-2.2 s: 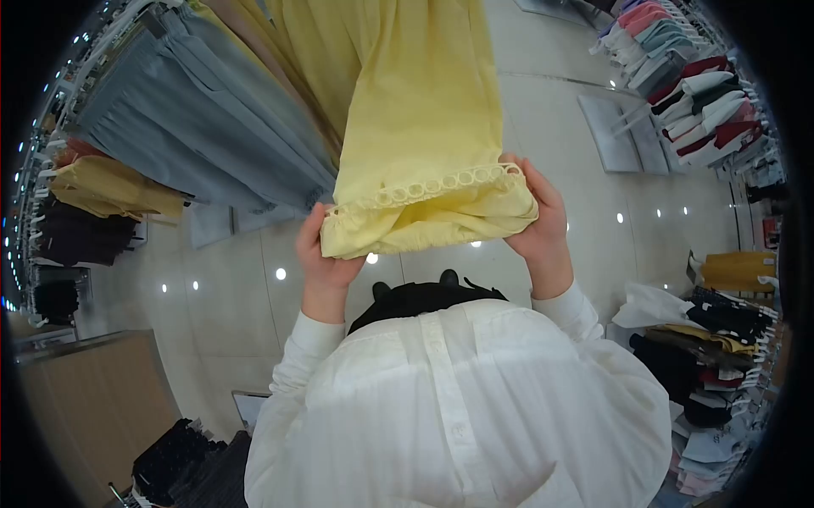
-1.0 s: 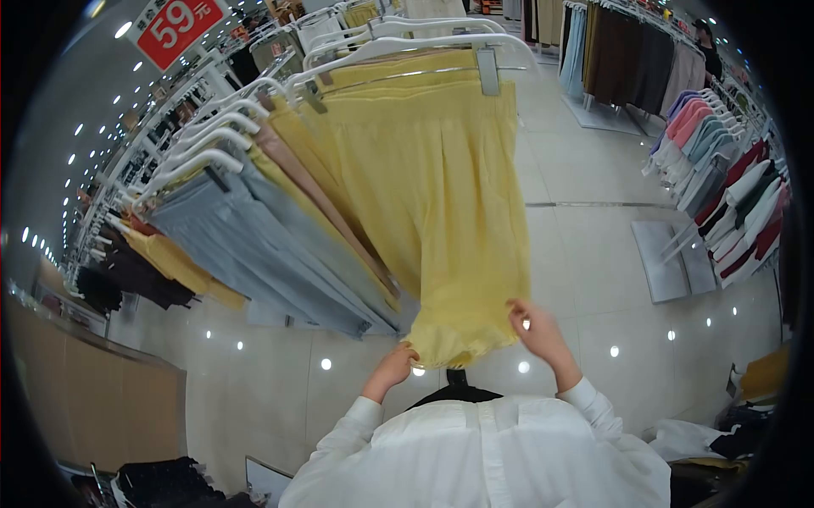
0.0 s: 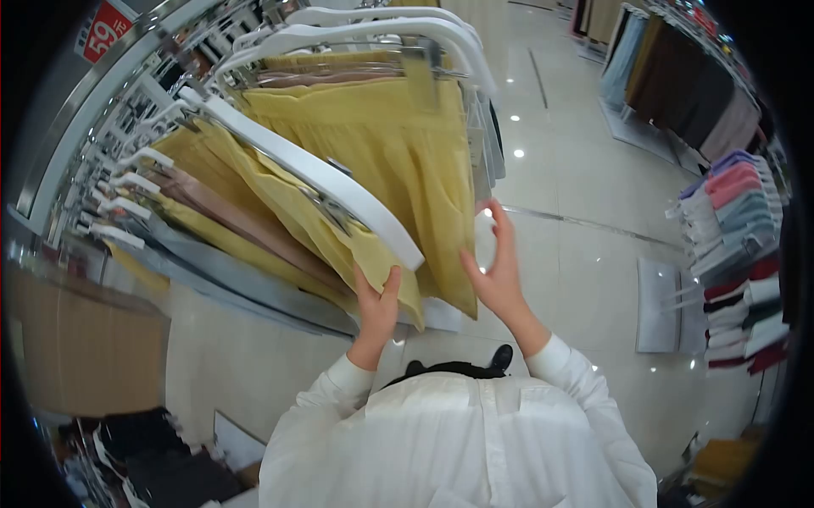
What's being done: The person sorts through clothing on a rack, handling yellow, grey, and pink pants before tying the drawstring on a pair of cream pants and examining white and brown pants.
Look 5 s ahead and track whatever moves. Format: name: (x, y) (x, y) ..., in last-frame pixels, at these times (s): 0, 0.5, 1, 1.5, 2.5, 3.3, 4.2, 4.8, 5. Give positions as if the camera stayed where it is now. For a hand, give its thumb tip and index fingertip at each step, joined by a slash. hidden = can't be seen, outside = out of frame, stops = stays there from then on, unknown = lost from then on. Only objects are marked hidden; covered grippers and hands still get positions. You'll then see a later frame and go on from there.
yellow lace-hem pants on hanger: (318, 229) (304, 274) hidden hidden hidden hidden hidden hidden hidden
yellow pants on hanger: (388, 171) (388, 247) (370, 283) (379, 334) (390, 349) (390, 349) (390, 349) (390, 349) hidden
pale pink pants on hanger: (331, 79) (448, 176) (389, 201) (380, 268) (414, 243) (414, 243) (414, 243) (414, 243) hidden
yellow pants on hanger: (343, 61) (450, 130) (394, 142) (371, 264) (407, 198) stops
light grey shorts on hanger: hidden hidden hidden (455, 38) (479, 87) (490, 86) (527, 67) (546, 36) (527, 32)
light grey shorts on hanger: hidden (430, 138) (430, 138) (430, 138) (445, 131) (453, 142) (448, 118) (476, 77) (476, 77)
left hand: (398, 274)/(373, 247) (369, 268)/(356, 258) (418, 254)/(400, 257) (419, 272)/(412, 276) (437, 60)/(394, 55) (429, 71)/(393, 62) (433, 69)/(398, 60) (532, 46)/(525, 48) (503, 33)/(500, 38)
right hand: (473, 246)/(494, 206) (487, 210)/(487, 170) (457, 174)/(438, 170) (498, 72)/(477, 55) (410, 51)/(386, 43) (442, 62)/(417, 63) (529, 63)/(511, 54) (543, 22)/(534, 20) (513, 17)/(504, 16)

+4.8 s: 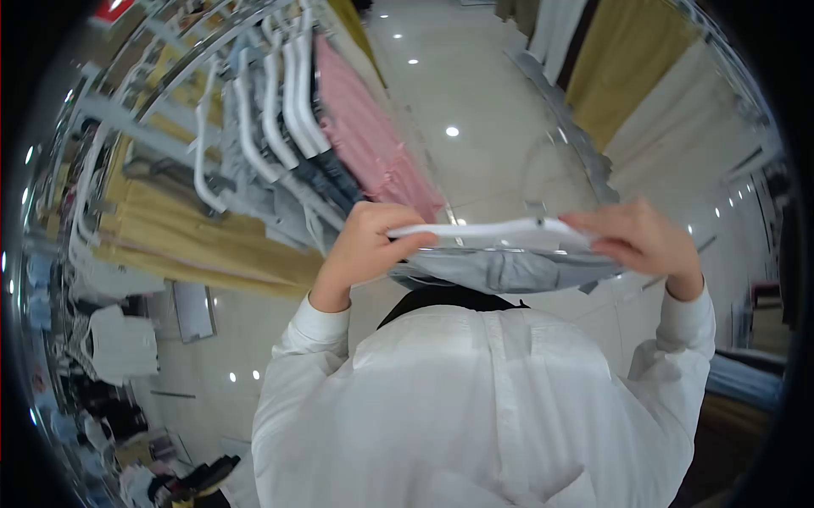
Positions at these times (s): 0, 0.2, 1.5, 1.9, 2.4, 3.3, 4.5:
light grey shorts on hanger: (502, 269) (521, 215) (410, 20) (430, 30) (441, 9) (453, 21) (464, 17)
left hand: (428, 244)/(425, 230) (473, 163)/(463, 166) (373, 58)/(358, 48) (385, 55)/(350, 63) outside/(365, 3) (399, 8)/(396, 8) (403, 6)/(401, 13)
right hand: (600, 245)/(572, 216) (579, 162)/(571, 142) outside outside outside outside outside

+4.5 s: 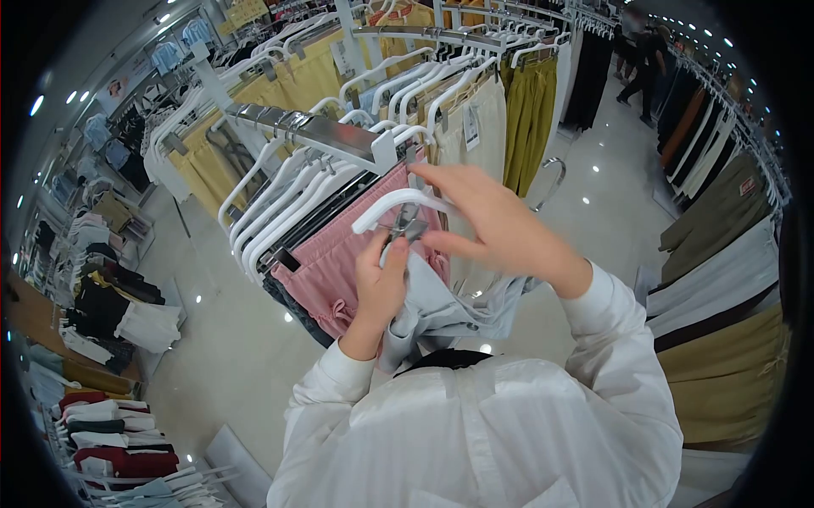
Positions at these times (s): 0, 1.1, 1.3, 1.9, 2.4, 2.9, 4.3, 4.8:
light grey shorts on hanger: (445, 305) (467, 318) (461, 310) (449, 314) (424, 294) (499, 258) (487, 295) (472, 307)
left hand: (403, 238)/(412, 236) (318, 267)/(350, 244) (359, 258)/(372, 226) (462, 289)/(462, 251) (401, 251)/(391, 244) (487, 236)/(466, 230) (436, 312)/(418, 297) (348, 368)/(346, 359)
right hand: (433, 229)/(428, 177) (601, 251)/(596, 243) (610, 246)/(623, 235) (475, 283)/(482, 252) (500, 235)/(500, 225) (514, 204)/(508, 202) (482, 245)/(468, 211) (528, 229)/(511, 227)

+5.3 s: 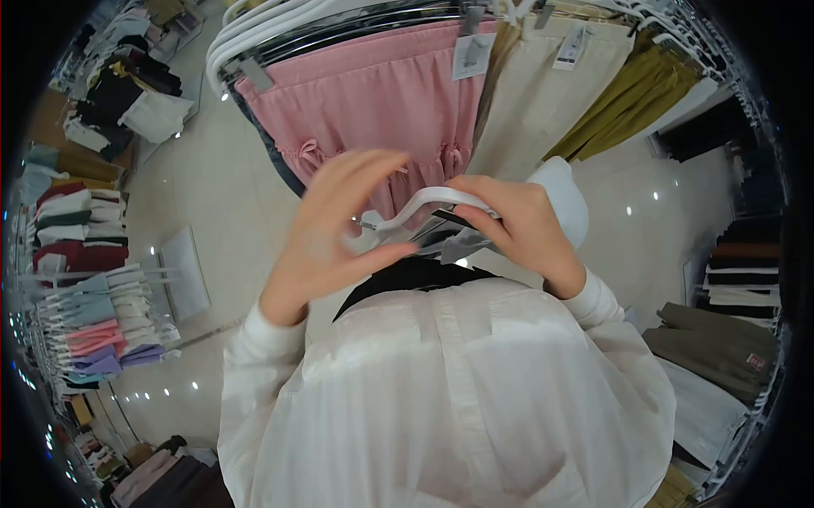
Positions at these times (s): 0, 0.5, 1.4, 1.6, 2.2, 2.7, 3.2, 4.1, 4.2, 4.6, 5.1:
light grey shorts on hanger: (458, 239) (471, 231) (475, 233) (494, 227) (463, 210) (469, 224) (466, 205) (455, 251) (447, 276) (315, 333) (196, 241)
left hand: (417, 235)/(401, 166) (462, 205)/(455, 187) (445, 195)/(444, 157) (212, 230)/(221, 218) (389, 162)/(387, 159) (485, 195)/(490, 166) (467, 168)/(464, 154) (389, 232)/(378, 194) (288, 273)/(277, 224) (174, 335)/(166, 285) (172, 249)/(170, 224)
right hand: (460, 213)/(457, 185) (494, 208)/(496, 170) (497, 203)/(503, 159) (577, 185)/(580, 163) (586, 181)/(595, 170) (501, 194)/(507, 171) (517, 186)/(529, 168) (620, 239)/(665, 154) (665, 223)/(697, 142) (427, 206)/(428, 192) (200, 203)/(199, 184)

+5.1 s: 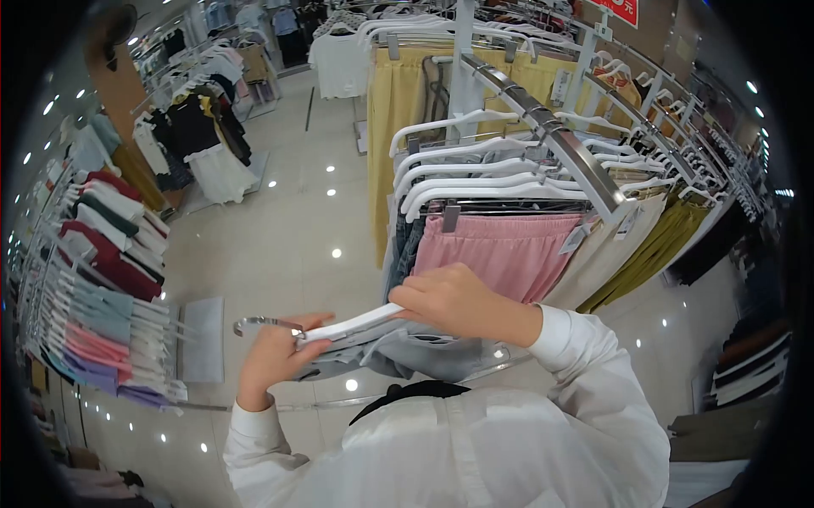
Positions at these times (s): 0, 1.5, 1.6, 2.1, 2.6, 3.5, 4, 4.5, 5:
light grey shorts on hanger: (388, 352) (389, 243) (390, 253) (448, 153) (434, 160) (582, 169) stops
pink ruffled shorts on hanger: (496, 254) (496, 254) (496, 254) (496, 254) (496, 254) (502, 268) (507, 296) (504, 312) (551, 332)
dark denim shorts on hanger: (410, 248) (410, 248) (410, 248) (410, 248) (410, 248) (410, 248) (410, 248) (533, 248) (491, 312)
left hand: (326, 346)/(326, 320) (486, 153)/(476, 152) (501, 151)/(492, 149) (499, 121)/(489, 127) (486, 129)/(492, 116) (441, 206)/(450, 179) (588, 289)/(567, 259) (579, 285)/(568, 262) (586, 263)/(563, 247)
right hand: (402, 320)/(411, 303) (471, 239)/(469, 202) (496, 255)/(496, 217) (614, 248)/(616, 232) (657, 216)/(652, 219) (620, 224)/(618, 208) (617, 287)/(617, 263) (611, 232)/(609, 215) (623, 250)/(615, 236)

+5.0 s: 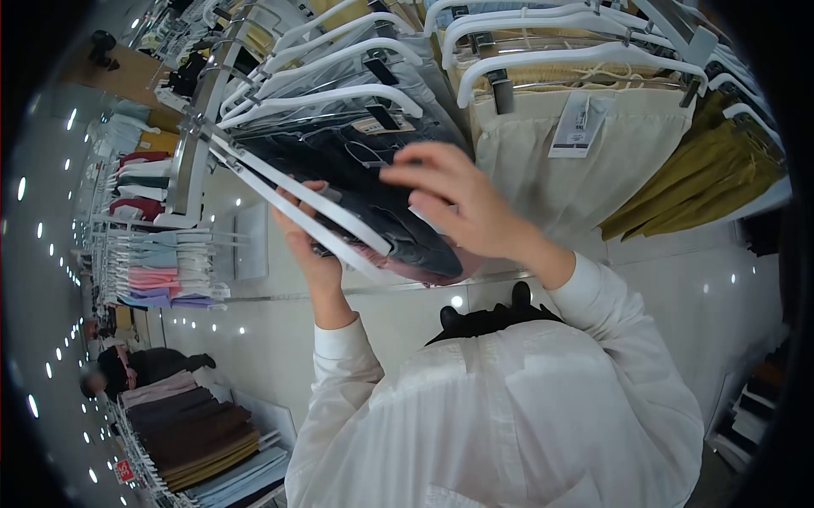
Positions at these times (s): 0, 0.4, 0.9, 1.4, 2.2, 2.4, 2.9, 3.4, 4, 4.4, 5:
light grey shorts on hanger: (319, 78) (319, 78) (319, 78) (319, 78) (319, 78) (319, 78) (312, 124) hidden hidden hidden hidden
light grey shorts on hanger: (369, 79) (369, 79) (369, 79) (348, 132) (351, 160) (359, 151) (345, 164) hidden hidden hidden hidden
pink ruffled shorts on hanger: (413, 278) (448, 288) (424, 270) (420, 266) (370, 240) (373, 237) (350, 241) (340, 216) (353, 210) (374, 207) (403, 241)
dark denim shorts on hanger: (375, 235) (343, 282) (352, 241) (365, 228) (370, 203) (369, 197) (380, 205) (465, 168) (473, 157) hidden hidden
dark denim shorts on hanger: (350, 159) (377, 195) (358, 198) (383, 206) (355, 163) (353, 158) (344, 174) hidden hidden hidden hidden
left hand: (279, 234)/(328, 191) (275, 256)/(327, 230) (314, 213)/(322, 163) (296, 237)/(325, 192) (344, 208)/(331, 139) (354, 208)/(332, 136) (357, 229)/(323, 188) (366, 153)/(342, 128) (295, 216)/(250, 220) (314, 244)/(313, 240) (364, 315)/(361, 312)
right hand: (420, 199)/(395, 175) (405, 125)/(402, 74) (386, 210)/(381, 183) (370, 66)/(365, 25) (378, 158)/(357, 120) (384, 156)/(369, 122) (389, 106)/(393, 86) (452, 139)/(444, 121) (448, 165)/(464, 140) (437, 228)/(444, 210) (514, 286)/(513, 266)

